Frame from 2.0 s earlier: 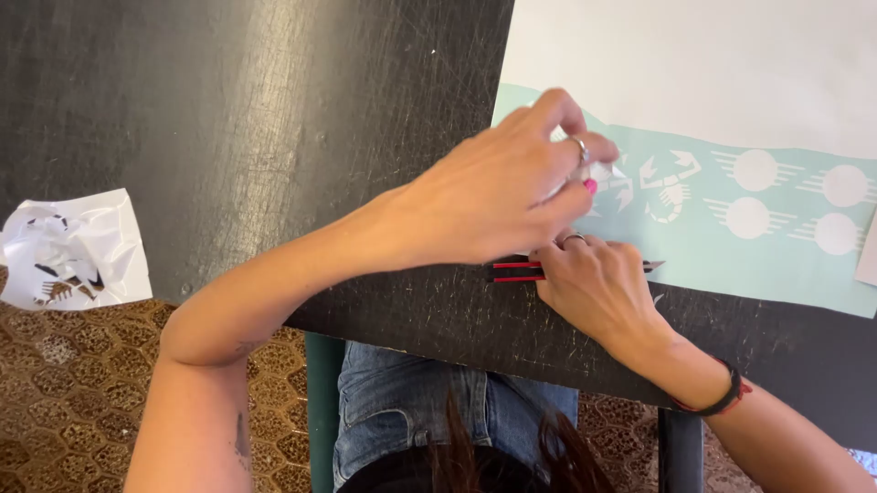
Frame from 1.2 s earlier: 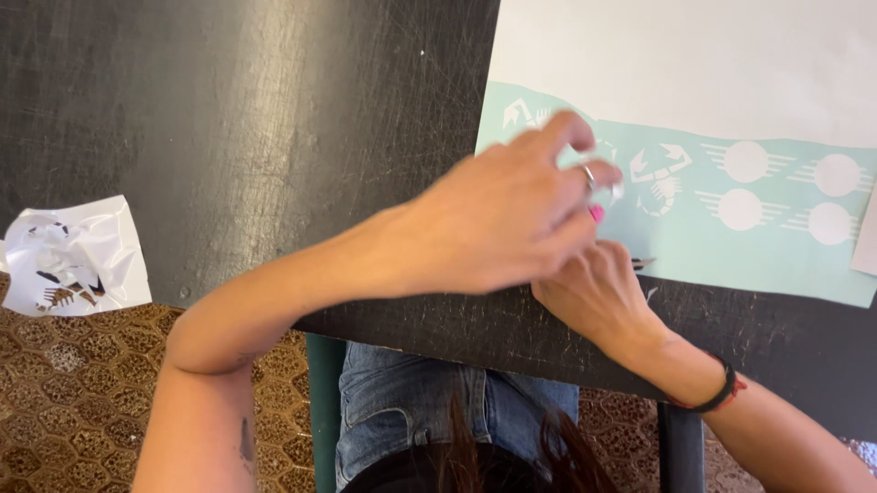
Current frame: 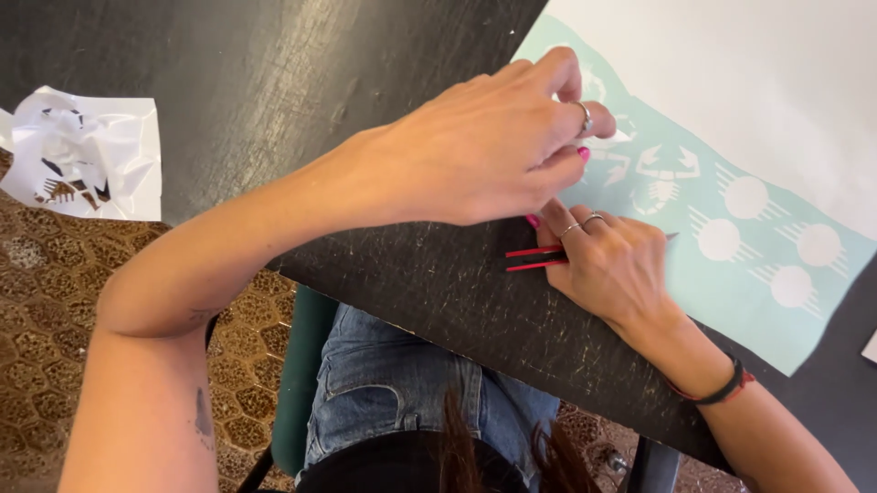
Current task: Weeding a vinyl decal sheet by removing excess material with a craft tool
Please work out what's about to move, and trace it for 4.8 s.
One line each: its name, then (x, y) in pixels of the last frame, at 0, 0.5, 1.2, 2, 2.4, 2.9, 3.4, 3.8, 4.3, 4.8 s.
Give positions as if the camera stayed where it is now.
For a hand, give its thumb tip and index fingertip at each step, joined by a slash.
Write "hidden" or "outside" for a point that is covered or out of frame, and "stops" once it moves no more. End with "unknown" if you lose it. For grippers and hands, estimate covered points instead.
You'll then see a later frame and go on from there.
red and black craft knife: (582, 251) (580, 251) (577, 238) (569, 246) (575, 243) (567, 249) (564, 249) stops
crumpled white vinyl piece with cutouts: (569, 137) (621, 141) (628, 133) (551, 154) (582, 132) (566, 132) (563, 149) (572, 151) (582, 156) (591, 158)
white and mint decal sheet: (740, 126) (756, 115) (763, 128) stops
left hand: (576, 150)/(603, 132) (614, 152)/(638, 141) (634, 133)/(637, 140) (480, 226)/(588, 191) (545, 119)/(629, 111) (566, 107)/(653, 95) (531, 134)/(643, 135) (552, 163)/(619, 172) (537, 160)/(610, 160) (548, 168)/(595, 169)
right hand: (553, 217)/(549, 207) (555, 234)/(582, 259) (556, 218)/(585, 245) (547, 229)/(561, 227) (529, 224)/(533, 176) (522, 218)/(531, 165) (517, 220)/(527, 161) (527, 237)/(535, 184) (520, 212)/(547, 201) (528, 223)/(551, 239)

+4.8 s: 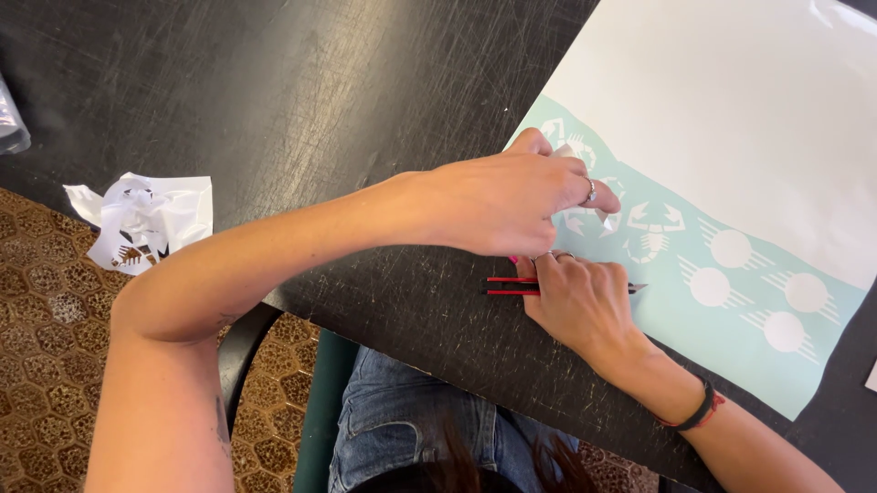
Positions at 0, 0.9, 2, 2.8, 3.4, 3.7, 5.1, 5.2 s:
red and black craft knife: (556, 288) (551, 291) (575, 320) (555, 173) (557, 177) (577, 164) (571, 176) (571, 176)
crumpled white vinyl piece with cutouts: (565, 212) (551, 217) (549, 216) (524, 245) (532, 247) (533, 247) (523, 263) (521, 262)
left hand: (529, 222)/(571, 220) (521, 231)/(606, 205) (509, 231)/(608, 210) (506, 333)/(556, 307) (518, 330)/(577, 305) (520, 324)/(577, 297) (479, 360)/(551, 325) (476, 356)/(547, 327)
right hand: (526, 266)/(548, 279) (541, 288)/(533, 246) (549, 310)/(536, 257) (501, 192)/(566, 190) (518, 179)/(558, 192) (551, 205)/(587, 187) (555, 207)/(581, 193) (553, 207)/(582, 194)

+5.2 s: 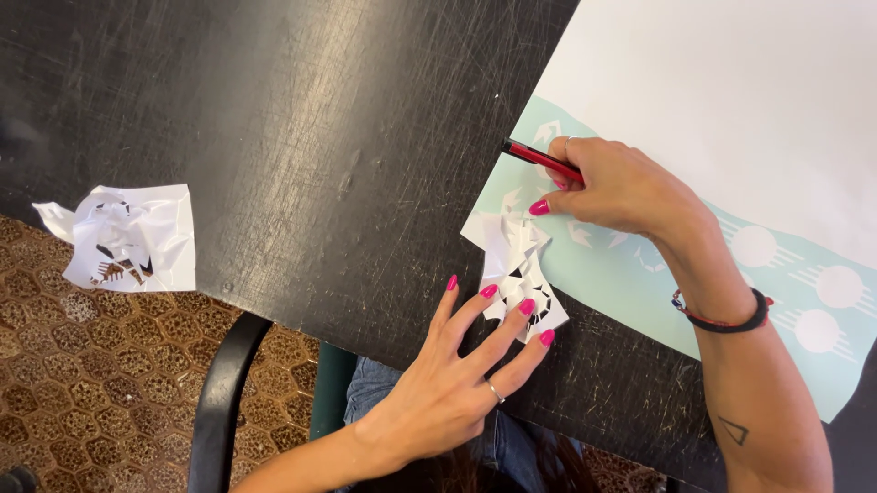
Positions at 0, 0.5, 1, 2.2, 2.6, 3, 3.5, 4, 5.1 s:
red and black craft knife: (569, 171) (574, 173) (583, 138) (592, 335) (596, 334) (597, 329) (592, 339) (596, 338) (704, 313)
crumpled white vinyl piece with cutouts: (515, 268) (519, 271) (523, 274) hidden hidden hidden hidden (582, 327) (585, 342)
white and mint decal sheet: (730, 167) (730, 167) (730, 167) (754, 185) (752, 184) (750, 180) (750, 184) (753, 186) (787, 183)
left hand: (470, 369)/(544, 341) (475, 370)/(553, 343) (480, 359)/(560, 338) (596, 271)/(671, 242) (599, 263)/(667, 255) (616, 298)/(631, 316) (610, 291)/(647, 296) (596, 339)/(633, 336) (536, 414)/(605, 411)
right hand: (549, 205)/(580, 191) (534, 202)/(581, 191) (536, 145)/(575, 171) (597, 325)/(577, 326) (585, 318)/(591, 337) (588, 321)/(601, 337) (587, 330)/(597, 349) (609, 338)/(605, 362) (663, 294)/(672, 287)

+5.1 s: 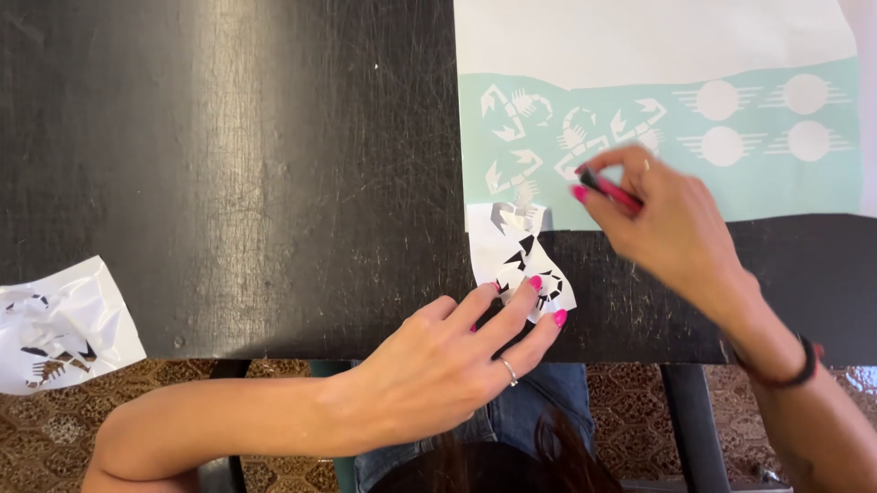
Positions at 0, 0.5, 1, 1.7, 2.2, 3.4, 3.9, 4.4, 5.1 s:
red and black craft knife: (625, 200) (570, 154) (557, 151) (613, 126) (564, 306) (580, 316) (705, 184) (627, 149) (627, 151)
crumpled white vinyl piece with cutouts: (517, 260) (509, 254) (510, 268) (517, 256) hidden (515, 260) (487, 256) (477, 263) (475, 263)
left hand: (496, 343)/(553, 315) (478, 330)/(527, 310) (497, 357)/(540, 329) (470, 339)/(554, 306) (555, 234)/(634, 187) (430, 307)/(510, 295) (452, 307)/(471, 303) (456, 326)/(457, 327) (455, 324)/(456, 323)
right hand: (584, 196)/(591, 188) (516, 184)/(561, 176) (531, 190)/(567, 178) (559, 133)/(582, 87) (564, 310)/(558, 302) (577, 309)/(544, 237) (680, 158)/(638, 157) (575, 179)/(590, 170) (575, 182)/(588, 171)

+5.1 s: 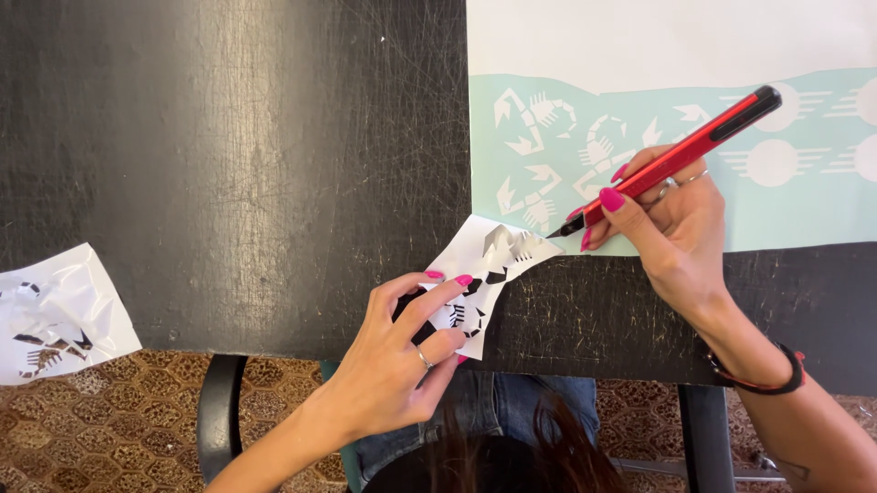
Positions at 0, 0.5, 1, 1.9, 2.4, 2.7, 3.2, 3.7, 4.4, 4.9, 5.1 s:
red and black craft knife: (669, 163) (667, 160) (642, 144) (635, 143) (634, 145) (642, 147) stops
crumpled white vinyl piece with cutouts: (480, 278) (486, 283) (490, 285) (497, 294) (465, 271) (469, 244) (475, 241) stops
left hand: (454, 343)/(454, 346) (460, 351)/(457, 351) (464, 353)/(461, 353) (484, 380)/(479, 375) (445, 340)/(414, 330) (449, 264)/(409, 279) (446, 263)/(432, 254) (443, 256)/(435, 253) stops
right hand: (601, 194)/(618, 182) (602, 189)/(619, 174) (585, 185)/(603, 168) (577, 186)/(596, 167) (578, 189)/(595, 167) (582, 189)/(600, 170) (580, 197)/(593, 179) stops

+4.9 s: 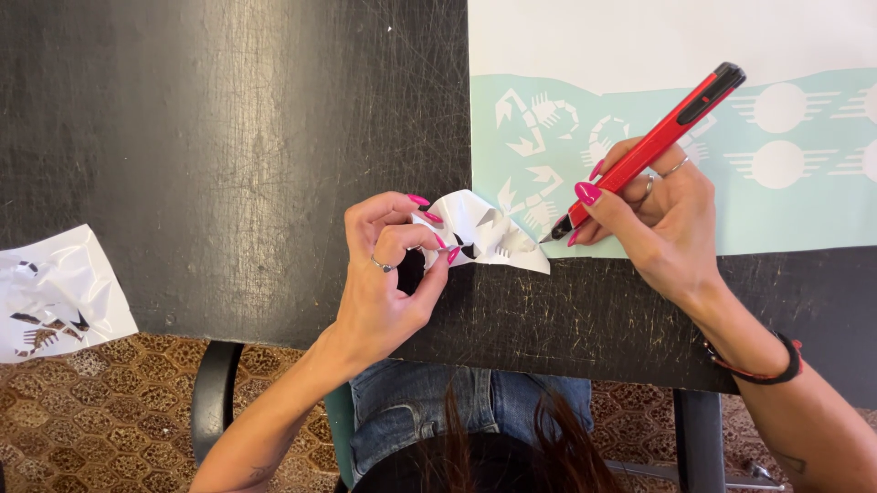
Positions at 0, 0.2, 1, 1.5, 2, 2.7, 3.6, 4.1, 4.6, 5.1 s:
red and black craft knife: (647, 152) (645, 153) (641, 154) (637, 152) (639, 154) (679, 153) (655, 195) (652, 197) stops
crumpled white vinyl piece with cutouts: (477, 233) (477, 232) (477, 232) (466, 242) (478, 234) (482, 239) (485, 237) (486, 239) (486, 239) (488, 251)
left hand: (442, 249)/(437, 246) (441, 249)/(437, 246) (443, 249)/(435, 246) (426, 255)/(417, 235) (426, 253)/(493, 222) (411, 246)/(500, 245) (420, 254)/(505, 243) (417, 256)/(501, 242) (417, 261)/(501, 244) (426, 285)/(508, 245)
right hand: (581, 193)/(596, 175) (583, 194)/(595, 175) (577, 197)/(593, 179) (579, 197)/(592, 179) (580, 197)/(592, 178) (602, 184)/(624, 164) (572, 219)/(598, 205) (569, 222)/(591, 211) stops

